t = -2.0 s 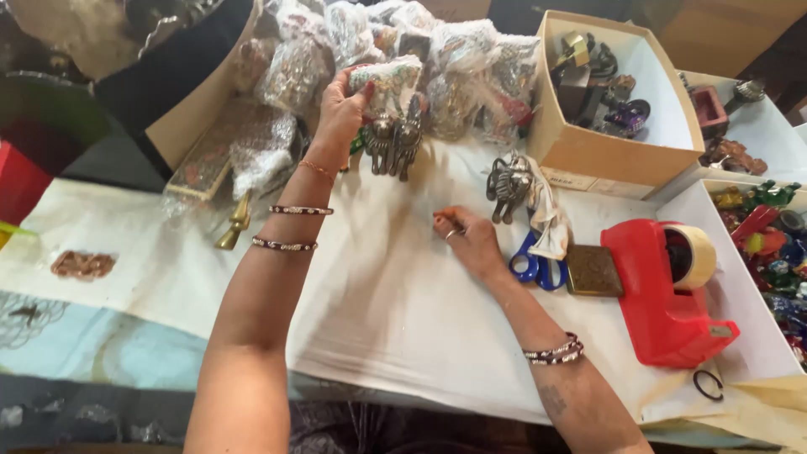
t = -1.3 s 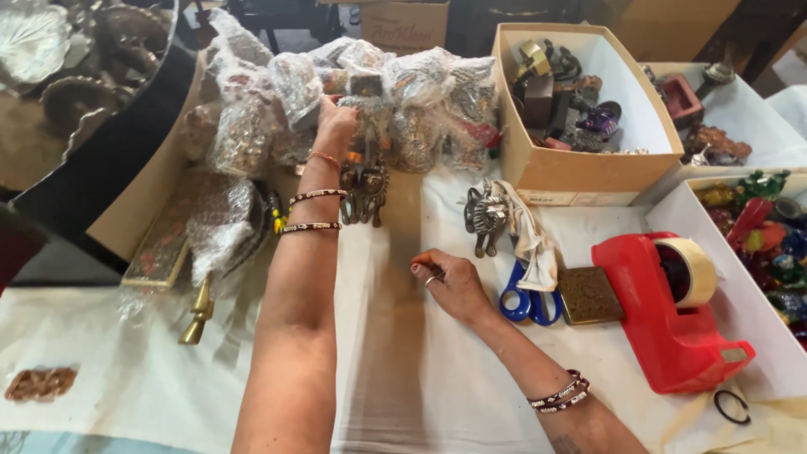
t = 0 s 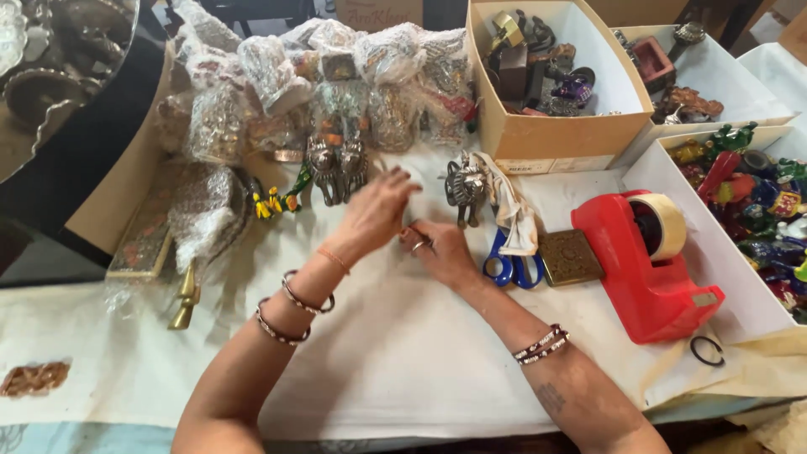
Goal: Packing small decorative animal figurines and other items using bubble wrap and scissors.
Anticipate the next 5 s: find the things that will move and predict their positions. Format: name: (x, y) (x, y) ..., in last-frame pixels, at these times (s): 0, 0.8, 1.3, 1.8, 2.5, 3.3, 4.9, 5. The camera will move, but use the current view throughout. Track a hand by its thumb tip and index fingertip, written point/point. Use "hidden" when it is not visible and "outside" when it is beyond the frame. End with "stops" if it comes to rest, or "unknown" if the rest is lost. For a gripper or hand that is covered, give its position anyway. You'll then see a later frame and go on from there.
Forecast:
left hand: (405, 200)/(415, 187) (399, 243)/(391, 217) (398, 248)/(388, 225) (400, 250)/(393, 226) (402, 251)/(394, 224) (404, 253)/(396, 227) stops
right hand: (404, 235)/(408, 240) (415, 260)/(412, 244) (456, 419)/(444, 358) (520, 375)/(540, 319) (701, 409)/(708, 400) outside unknown

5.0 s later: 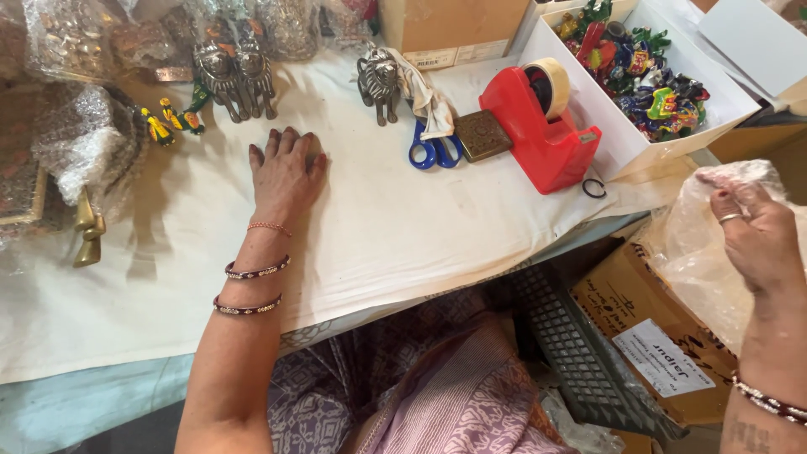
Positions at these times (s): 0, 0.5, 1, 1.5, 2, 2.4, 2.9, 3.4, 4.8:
large crumpled bubble wrap sheet: (709, 246) (685, 248) (647, 245) (608, 240) (588, 239) (592, 246) (569, 248) (600, 227) (650, 232)
left hand: (323, 160)/(309, 139) (336, 152)/(326, 108) (523, 300)/(558, 250) (475, 233)/(474, 228) (431, 213)/(438, 201) (531, 252)/(516, 195) (473, 201)/(459, 203) (516, 278)/(497, 188) (438, 227)/(451, 198)
right hand: (733, 189)/(723, 178) (585, 243)/(594, 229) (530, 294)/(530, 271) (644, 259)/(659, 247) (645, 271)/(658, 253) (626, 273)/(636, 244) (623, 276)/(630, 246) (701, 240)/(698, 240) unknown

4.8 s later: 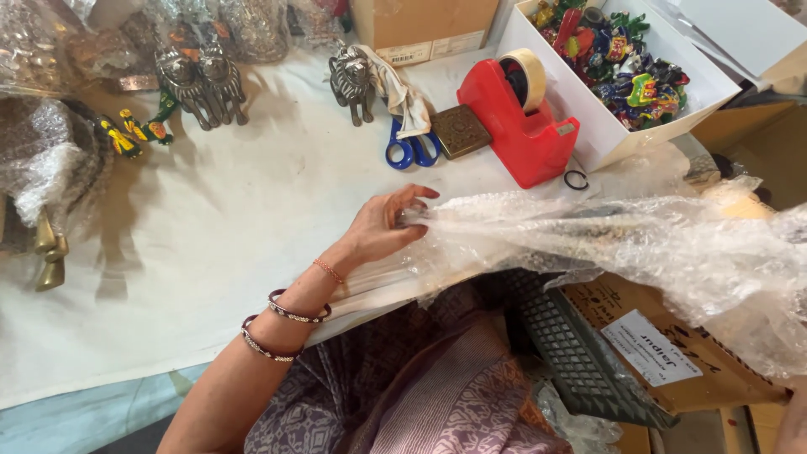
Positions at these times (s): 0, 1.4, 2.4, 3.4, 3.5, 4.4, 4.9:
large crumpled bubble wrap sheet: (618, 237) (516, 187) hidden (710, 270) (710, 270) (695, 264) (695, 264)
left hand: (421, 228)/(433, 198) (372, 185)/(376, 180) (370, 189)/(365, 161) (374, 190)/(377, 179) stops

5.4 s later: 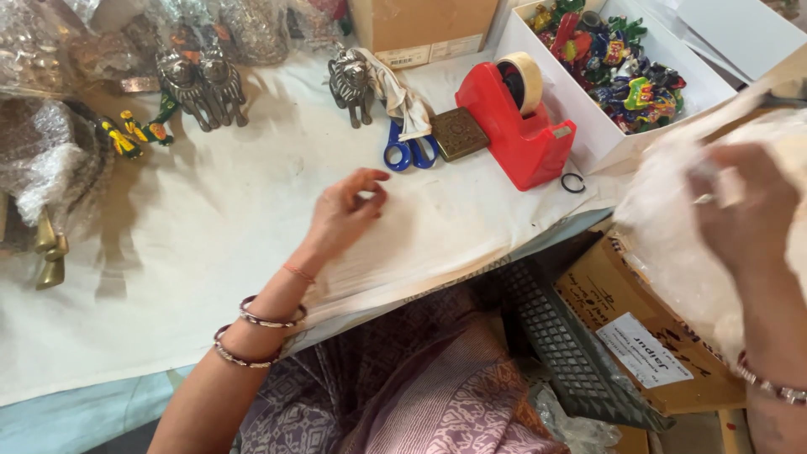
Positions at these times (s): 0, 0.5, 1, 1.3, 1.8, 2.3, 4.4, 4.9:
clear bubble wrap sheet: (687, 195) (660, 226) (588, 214) (583, 219) (570, 206) (544, 208) (231, 175) (235, 176)
tangled bunch of bubble wrap: (731, 265) (742, 243) (721, 250) (739, 242) (723, 219) (709, 199) hidden hidden
left hand: (387, 199)/(391, 181) (514, 253)/(523, 242) (434, 196)/(433, 192) (478, 222)/(472, 194) (433, 204)/(431, 197) (450, 217)/(440, 161) (83, 166)/outside (305, 232)/(292, 197)
right hand: (697, 169)/(712, 170) (571, 260)/(573, 237) (681, 244)/(688, 233) (611, 241)/(627, 189) unknown

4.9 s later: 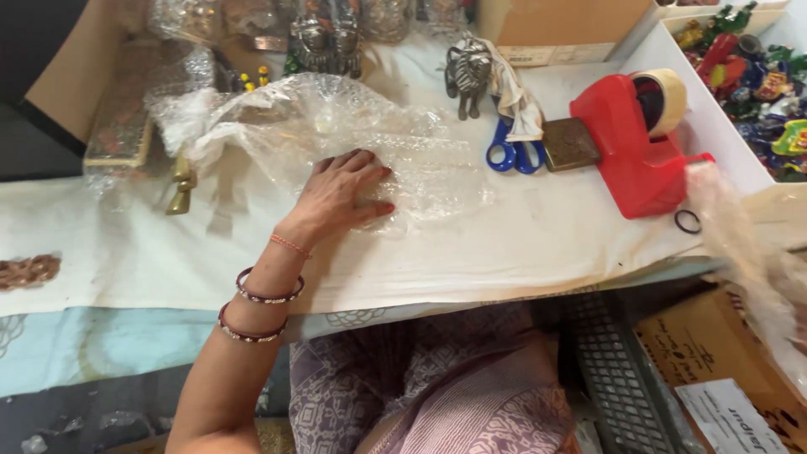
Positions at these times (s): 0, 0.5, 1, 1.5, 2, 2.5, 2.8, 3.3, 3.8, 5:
clear bubble wrap sheet: (340, 145) (442, 191) (366, 168) (369, 157) (362, 159) (343, 162) (353, 173) (354, 157) (372, 141) (371, 130)
left hand: (391, 211)/(385, 175) (467, 199)/(473, 161) (333, 164)/(316, 128) (361, 175)/(344, 120) (276, 145)/(275, 107) (378, 235)/(370, 200) (349, 213)/(350, 204) (301, 217)/(297, 192) (339, 152)/(337, 138) (295, 120)/(306, 132)

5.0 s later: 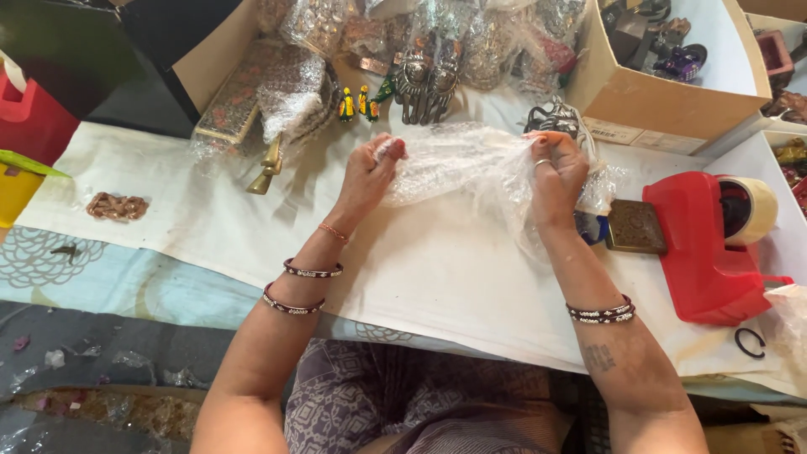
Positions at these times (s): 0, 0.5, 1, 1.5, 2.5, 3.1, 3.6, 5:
clear bubble wrap sheet: (467, 170) (458, 180) (465, 194) (454, 200) (431, 203) (435, 241) (446, 255) (434, 267)
left hand: (399, 144)/(404, 155) (412, 152)/(389, 111) (446, 199)/(442, 173) (399, 219)/(393, 209) (478, 258)/(463, 241) (523, 399)/(529, 414) (461, 268)/(473, 220) (448, 215)/(453, 183)
right hand: (536, 137)/(530, 140) (523, 150)/(517, 141) (500, 174)/(461, 174) (475, 197)/(478, 170) (506, 211)/(472, 169) (463, 208)/(472, 168) (460, 228)/(469, 166) (448, 244)/(457, 180)

